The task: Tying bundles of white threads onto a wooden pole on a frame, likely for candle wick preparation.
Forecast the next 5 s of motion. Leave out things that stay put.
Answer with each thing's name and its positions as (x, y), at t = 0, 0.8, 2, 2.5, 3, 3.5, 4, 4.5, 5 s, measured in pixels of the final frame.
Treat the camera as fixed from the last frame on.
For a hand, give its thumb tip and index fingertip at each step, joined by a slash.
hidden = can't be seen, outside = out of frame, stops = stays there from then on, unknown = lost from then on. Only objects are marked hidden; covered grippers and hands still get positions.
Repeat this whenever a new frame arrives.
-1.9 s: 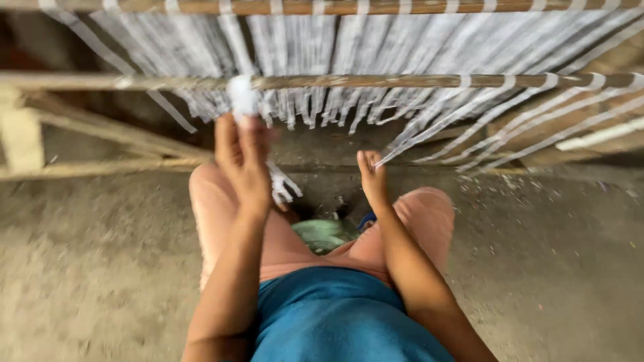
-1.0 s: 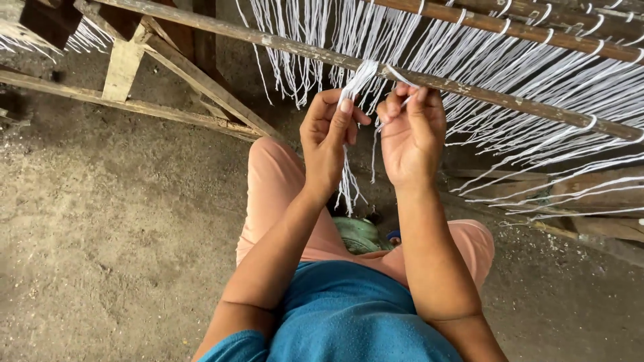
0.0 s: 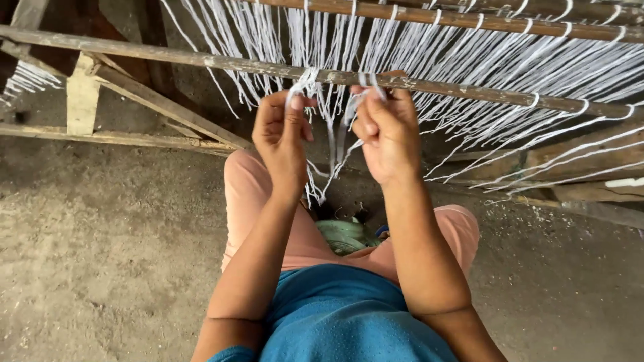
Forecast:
bundle of white threads: (300, 88) (297, 88) (305, 87) (308, 86) (309, 84) (296, 82) (286, 79) (303, 94) (308, 98)
left hand: (294, 99)/(299, 96) (300, 103)/(303, 100) (299, 105)/(299, 98) (302, 104)/(310, 96) (301, 103)/(310, 90) (285, 92)/(299, 89) (272, 84)/(284, 79) (322, 118)/(322, 120) (324, 128)/(325, 131)
right hand: (371, 91)/(373, 85) (467, 91)/(418, 95) (317, 95)/(317, 90) (320, 82)/(315, 83) (324, 84)/(330, 80) (354, 87)/(357, 83) (364, 91)/(366, 86) (362, 93)/(361, 92) (322, 102)/(330, 91)

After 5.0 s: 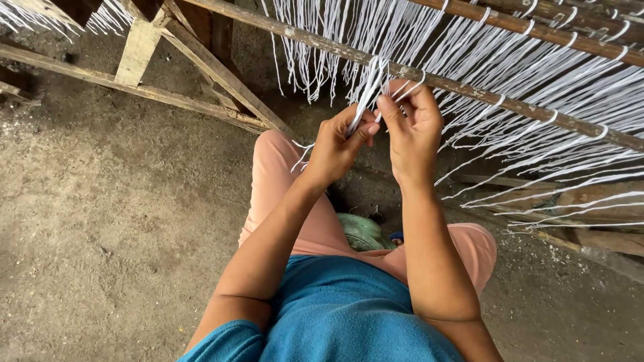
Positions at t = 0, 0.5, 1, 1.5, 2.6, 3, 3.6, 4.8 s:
bundle of white threads: (368, 90) (370, 68) (368, 70) (369, 74) (360, 55) (340, 51) (344, 51) (341, 57)
left hand: (377, 123)/(378, 127) (376, 73)/(378, 75) (367, 82)/(365, 74) (363, 91)/(362, 87) (343, 56)/(345, 60) (330, 58)/(333, 63) (337, 64)/(338, 68) (338, 69)/(338, 76)
right hand: (383, 96)/(393, 88) (396, 83)/(398, 81) (384, 127)/(370, 135) (362, 129)/(361, 123) (396, 69)/(393, 66) (410, 72)/(383, 79) (423, 78)/(413, 88) (441, 86)/(381, 92)

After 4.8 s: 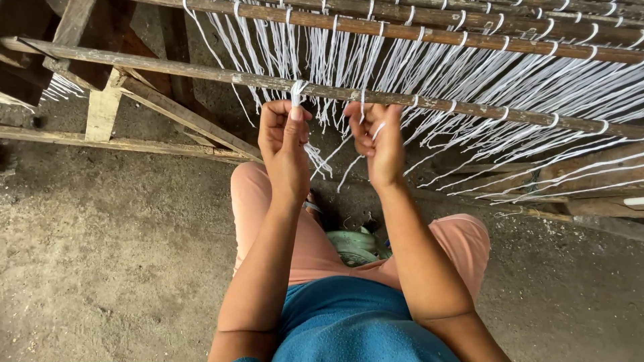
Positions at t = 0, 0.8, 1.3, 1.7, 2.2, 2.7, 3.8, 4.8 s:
bundle of white threads: (297, 97) (306, 103) (301, 110) (296, 115) (284, 107) (272, 108) (226, 95) (223, 101)
left hand: (296, 109)/(298, 115) (307, 123)/(306, 123) (293, 117)/(291, 119) (289, 121)/(289, 122) (275, 111)/(280, 112) (264, 123)/(272, 121) (229, 108)/(235, 108) (218, 118)/(225, 115)
right hand: (400, 106)/(345, 118) (323, 142)/(318, 139) (322, 115)/(319, 108) (329, 122)/(330, 120) (336, 126)/(331, 127) (317, 128)/(305, 116) (307, 112)/(274, 135) (308, 219)/(320, 217)

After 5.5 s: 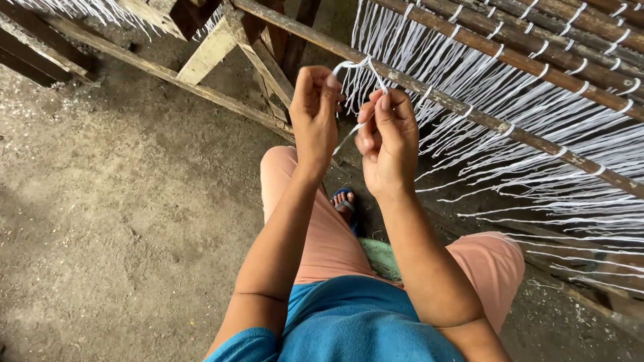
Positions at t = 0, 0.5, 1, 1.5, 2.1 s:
bundle of white threads: (347, 66) (352, 69) (346, 74) (336, 68) (327, 51)
left hand: (331, 79)/(335, 81) (343, 83)/(347, 86) (330, 93)/(334, 92) (320, 82)/(323, 82) (311, 62)/(316, 66)
right hand: (382, 99)/(375, 100) (384, 114)/(378, 112) (351, 190)/(358, 199) (342, 94)/(327, 93) (356, 98)/(338, 105)

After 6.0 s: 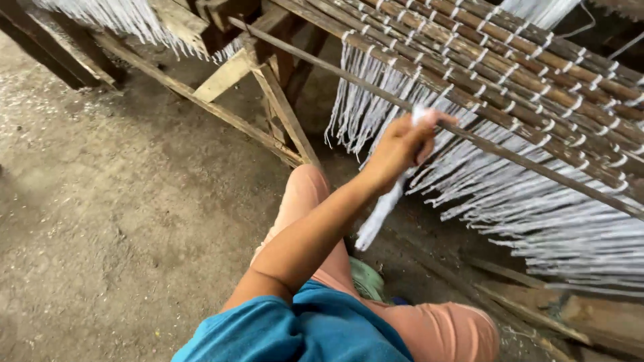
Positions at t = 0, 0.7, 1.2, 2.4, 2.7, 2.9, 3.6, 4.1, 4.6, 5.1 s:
thick bundle of white threads: (404, 161) (440, 172) (444, 174) (406, 152) (401, 145) (399, 142) (434, 158) (433, 156) (433, 157) (415, 156)
thin wooden pole: (443, 125) (444, 153) stops
left hand: (435, 109)/(455, 127) (436, 181)/(441, 179) (440, 181)/(445, 184) (404, 168)/(402, 162) (402, 158)/(389, 163) (401, 157)/(390, 161) (432, 171)/(433, 170) (431, 167)/(434, 168) (430, 168)/(431, 170) (417, 172)/(419, 169)
right hand: (617, 214)/(605, 196) (488, 209)/(477, 198) (495, 195)/(484, 193) (566, 226)/(550, 212) outside outside (422, 229)/(421, 229) (485, 180)/(475, 177) (474, 188)/(464, 180) (546, 209)/(536, 198)

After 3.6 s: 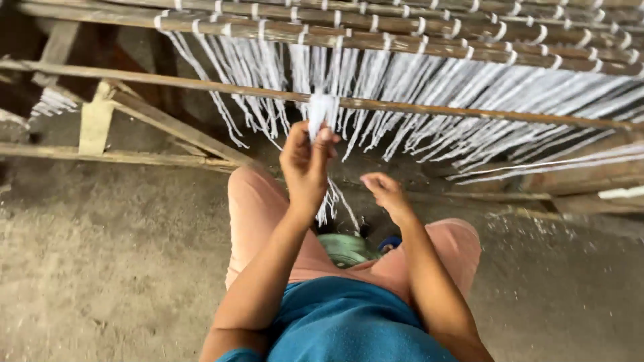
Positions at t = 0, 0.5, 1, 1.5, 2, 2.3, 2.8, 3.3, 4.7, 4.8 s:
thick bundle of white threads: (321, 117) (316, 117) (319, 116) (303, 123) (290, 122) (295, 125) (314, 116) (313, 113) (304, 119) (305, 115)
left hand: (326, 131)/(327, 129) (320, 129)/(325, 128) (321, 129)/(325, 131) (313, 139)/(315, 134) (304, 137)/(308, 132) (309, 144)/(313, 138) (310, 132)/(322, 126) (308, 128)/(314, 120) (305, 132)/(311, 127) (303, 128)/(310, 126)
right hand: (365, 178)/(366, 177) (376, 117)/(367, 117) (371, 129)/(360, 125) (445, 116)/(434, 109) (611, 141)/(589, 150) (541, 161)/(499, 157) (339, 156)/(346, 178) (337, 109)/(336, 110) (329, 121)/(328, 117) (331, 117)/(334, 112)

